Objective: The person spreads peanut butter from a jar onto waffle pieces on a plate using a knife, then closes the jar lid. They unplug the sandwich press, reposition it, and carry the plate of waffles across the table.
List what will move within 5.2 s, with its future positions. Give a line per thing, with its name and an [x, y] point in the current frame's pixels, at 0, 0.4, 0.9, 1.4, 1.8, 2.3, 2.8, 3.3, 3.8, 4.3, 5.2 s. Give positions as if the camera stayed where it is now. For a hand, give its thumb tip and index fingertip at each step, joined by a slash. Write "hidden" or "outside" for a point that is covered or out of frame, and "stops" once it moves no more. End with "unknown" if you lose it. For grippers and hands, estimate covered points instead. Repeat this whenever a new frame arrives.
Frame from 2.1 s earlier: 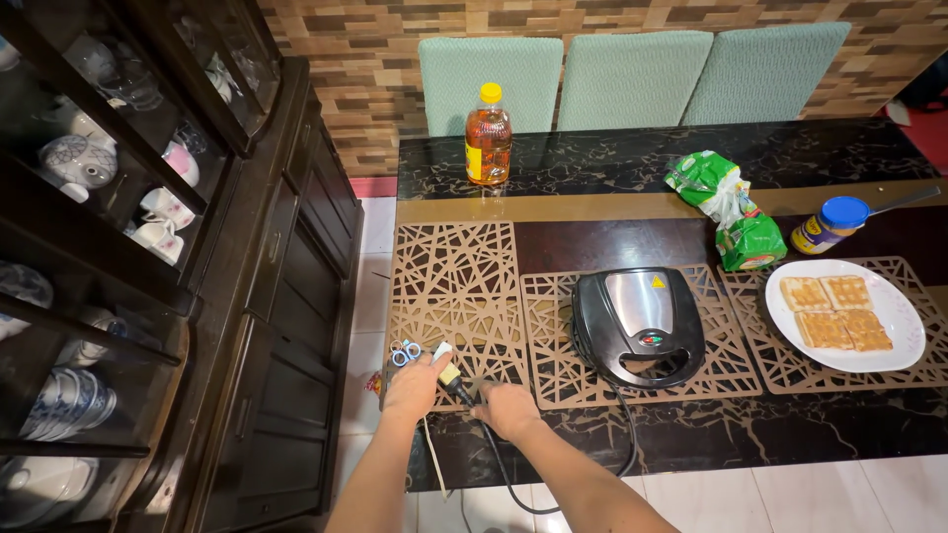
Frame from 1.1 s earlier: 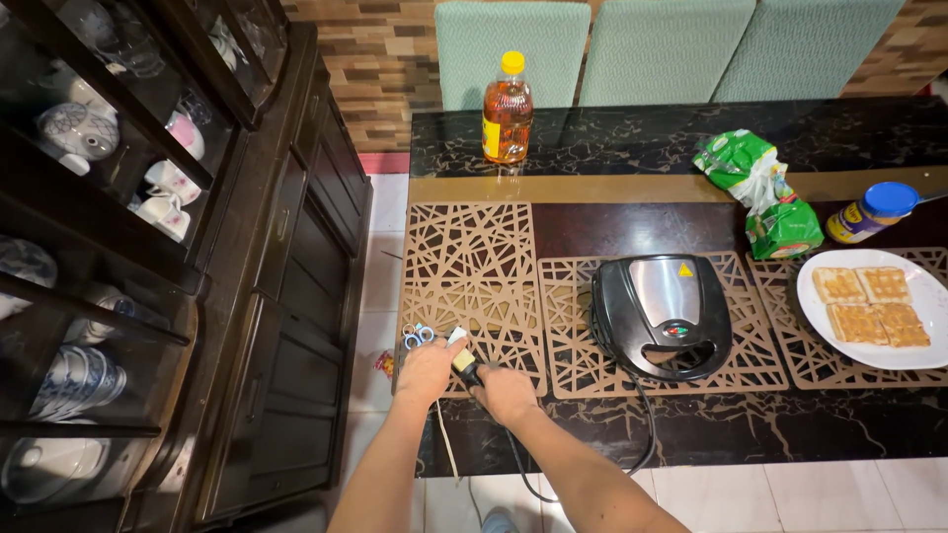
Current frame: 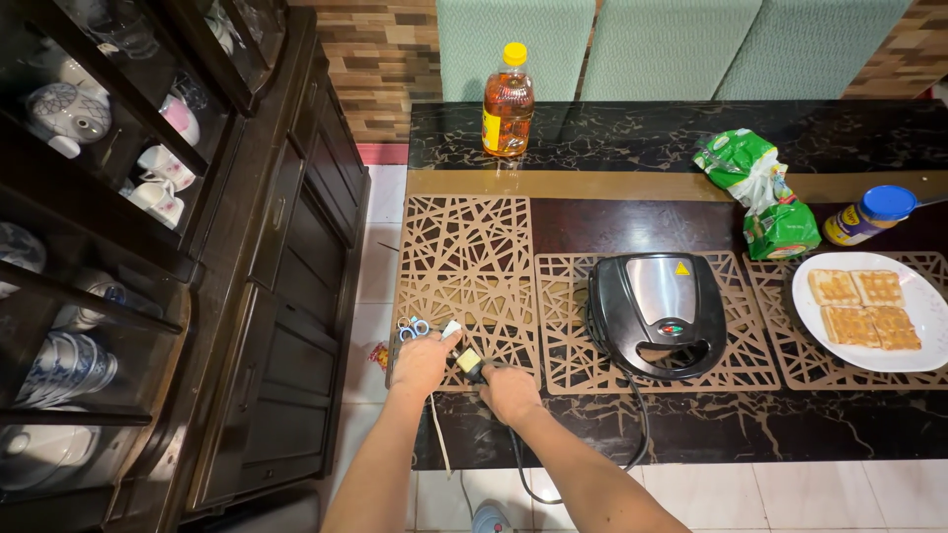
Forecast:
left hand: [434, 356]/[458, 333] [434, 356]/[456, 331] [429, 361]/[453, 323] [429, 359]/[451, 320] [430, 362]/[452, 321] [446, 360]/[457, 316] [456, 356]/[467, 308] [471, 358]/[485, 308] [494, 361]/[508, 314] [547, 359]/[564, 312] [639, 381]/[665, 328]
right hand: [481, 389]/[489, 379] [488, 390]/[501, 380] [484, 396]/[501, 388] [487, 393]/[506, 384] [490, 386]/[509, 371] [493, 383]/[514, 341] [509, 373]/[530, 324] [536, 368]/[557, 314] [571, 371]/[591, 315] [632, 372]/[652, 313] [738, 391]/[757, 331]

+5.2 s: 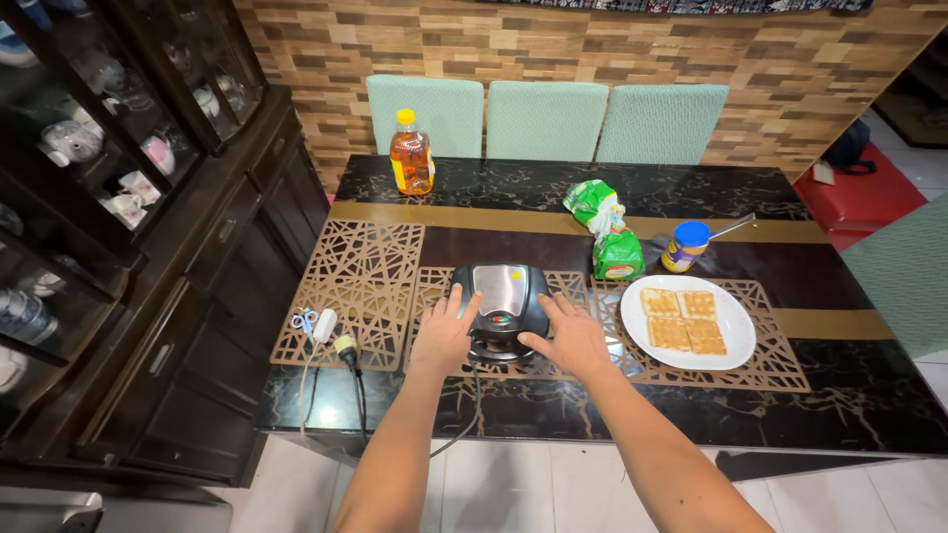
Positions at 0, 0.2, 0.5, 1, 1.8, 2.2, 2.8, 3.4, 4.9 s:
left hand: [460, 338]/[476, 294] [479, 336]/[495, 293] [493, 332]/[510, 289] [506, 327]/[525, 285] [565, 324]/[583, 282] [589, 329]/[607, 289] [610, 332]/[630, 290] [629, 326]/[650, 286] [689, 340]/[703, 297]
right hand: [520, 337]/[542, 295] [537, 340]/[558, 297] [548, 337]/[571, 295] [562, 333]/[586, 293] [627, 334]/[643, 289] [653, 339]/[665, 293] [670, 336]/[684, 294] [684, 335]/[701, 292] [760, 344]/[766, 302]

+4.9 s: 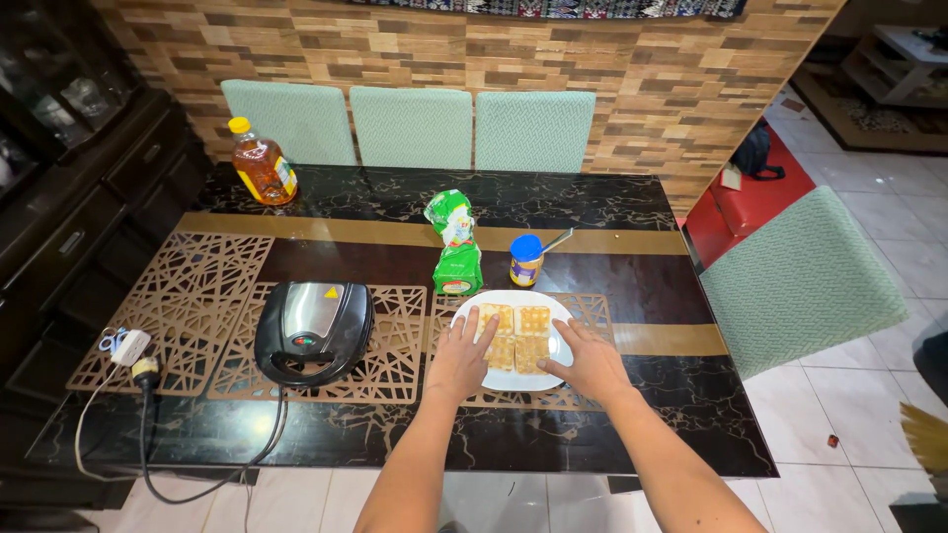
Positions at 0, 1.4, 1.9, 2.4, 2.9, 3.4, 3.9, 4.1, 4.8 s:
left hand: [480, 360]/[494, 315] [492, 351]/[507, 310] [500, 345]/[515, 303] [501, 343]/[513, 300] [500, 345]/[510, 303] [498, 348]/[508, 307] [490, 350]/[504, 312] [486, 352]/[492, 311] [459, 347]/[436, 328]
right hand: [541, 365]/[557, 320] [548, 349]/[567, 309] [556, 343]/[573, 304] [559, 339]/[574, 302] [557, 342]/[571, 303] [559, 344]/[573, 307] [565, 347]/[577, 315] [574, 344]/[579, 317] [590, 348]/[599, 336]

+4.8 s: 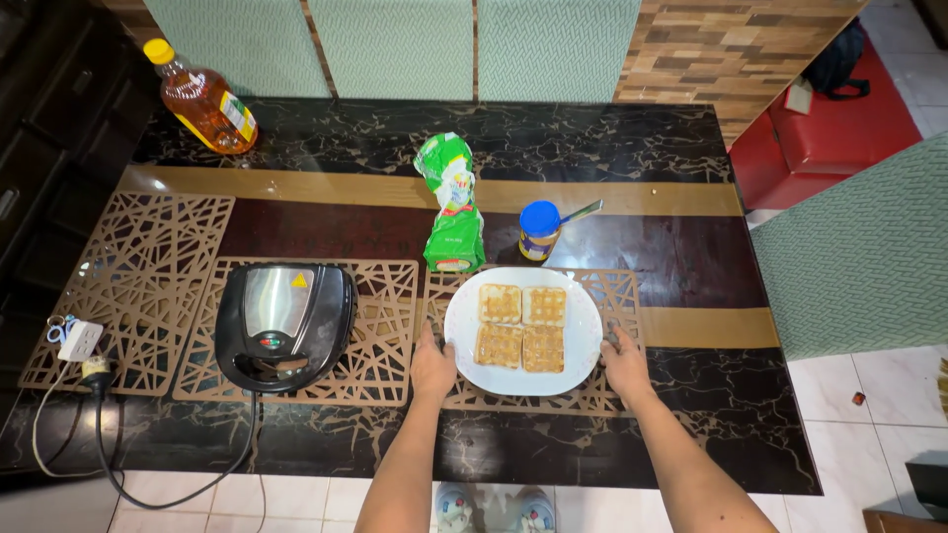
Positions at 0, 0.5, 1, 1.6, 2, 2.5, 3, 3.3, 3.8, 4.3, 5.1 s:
white plate of waffles: [523, 330] [523, 332] [522, 333] [523, 325] [527, 312] [535, 307] [540, 303] [545, 305] [546, 306] [550, 308] [579, 312]
left hand: [449, 345]/[422, 321] [448, 346]/[443, 328] [450, 347]/[455, 334] [446, 340]/[450, 327] [445, 328]/[451, 315] [447, 323]/[455, 309] [449, 319]/[458, 305] [450, 321]/[458, 306] [450, 324]/[459, 308] [454, 326]/[462, 309] [482, 328]/[490, 311]
right hand: [603, 345]/[615, 327] [597, 347]/[593, 334] [597, 351]/[590, 336] [600, 342]/[593, 327] [611, 330]/[602, 314] [625, 324]/[616, 306] [636, 320]/[625, 302] [641, 322]/[629, 302] [642, 322]/[631, 303] [646, 324]/[635, 304] [677, 329]/[665, 309]

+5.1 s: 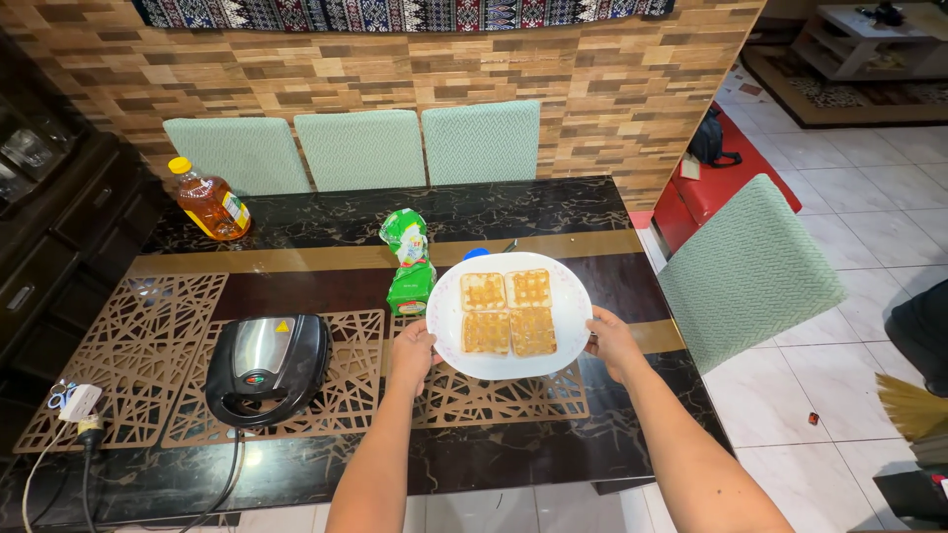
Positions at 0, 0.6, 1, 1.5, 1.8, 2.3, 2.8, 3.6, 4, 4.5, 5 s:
white plate of waffles: [510, 315] [522, 319] [525, 318] [531, 320] [535, 319] [529, 323] [522, 329] [521, 330] [515, 330] stops
left hand: [432, 334]/[439, 322] [445, 337]/[451, 325] [447, 339]/[452, 326] [453, 337]/[459, 324] [456, 336]/[462, 325] [448, 336]/[455, 325] [440, 341]/[448, 327] [439, 342]/[447, 330] [436, 345]/[443, 330] stops
right hand: [587, 322]/[579, 309] [602, 324]/[591, 312] [605, 325]/[594, 313] [612, 327]/[601, 316] [616, 330]/[606, 320] [613, 340]/[604, 327] [608, 345]/[601, 332] [607, 346]/[599, 334] [602, 346]/[594, 333] stops

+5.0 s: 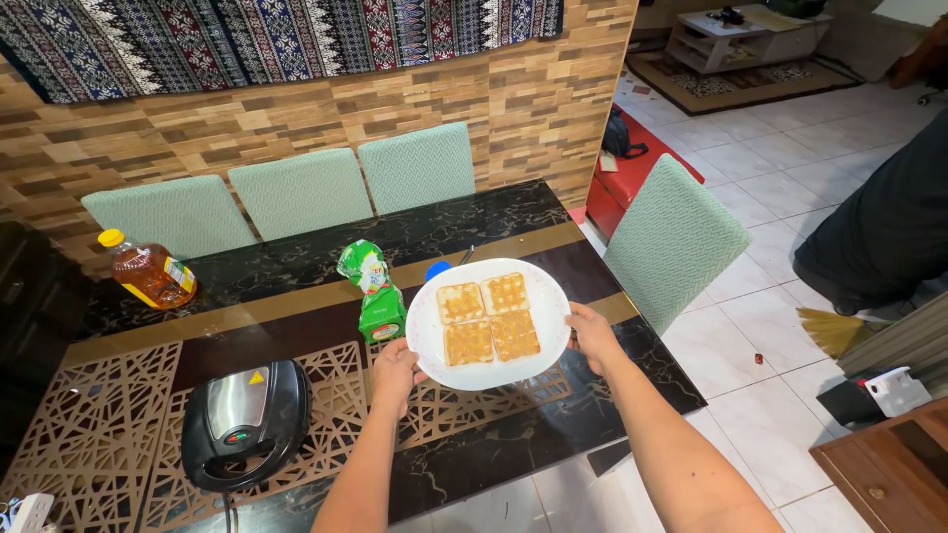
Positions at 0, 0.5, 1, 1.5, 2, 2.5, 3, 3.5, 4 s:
white plate of waffles: [487, 323] [491, 323] [496, 321] [504, 318] [516, 312] [545, 305] [566, 290] [567, 269] [563, 249]
left hand: [415, 353]/[420, 342] [418, 357]/[421, 344] [426, 355]/[429, 344] [435, 353]/[437, 341] [450, 346]/[453, 335] [480, 339]/[479, 328] [503, 319]/[505, 309] [507, 292]/[509, 284] [503, 268]/[506, 261]
right hand: [567, 317]/[556, 309] [570, 316]/[560, 306] [575, 311]/[565, 302] [581, 307]/[569, 299] [591, 300]/[580, 292] [618, 294]/[605, 285] [638, 283]/[624, 275] [635, 265]/[624, 257] [629, 248]/[619, 241]

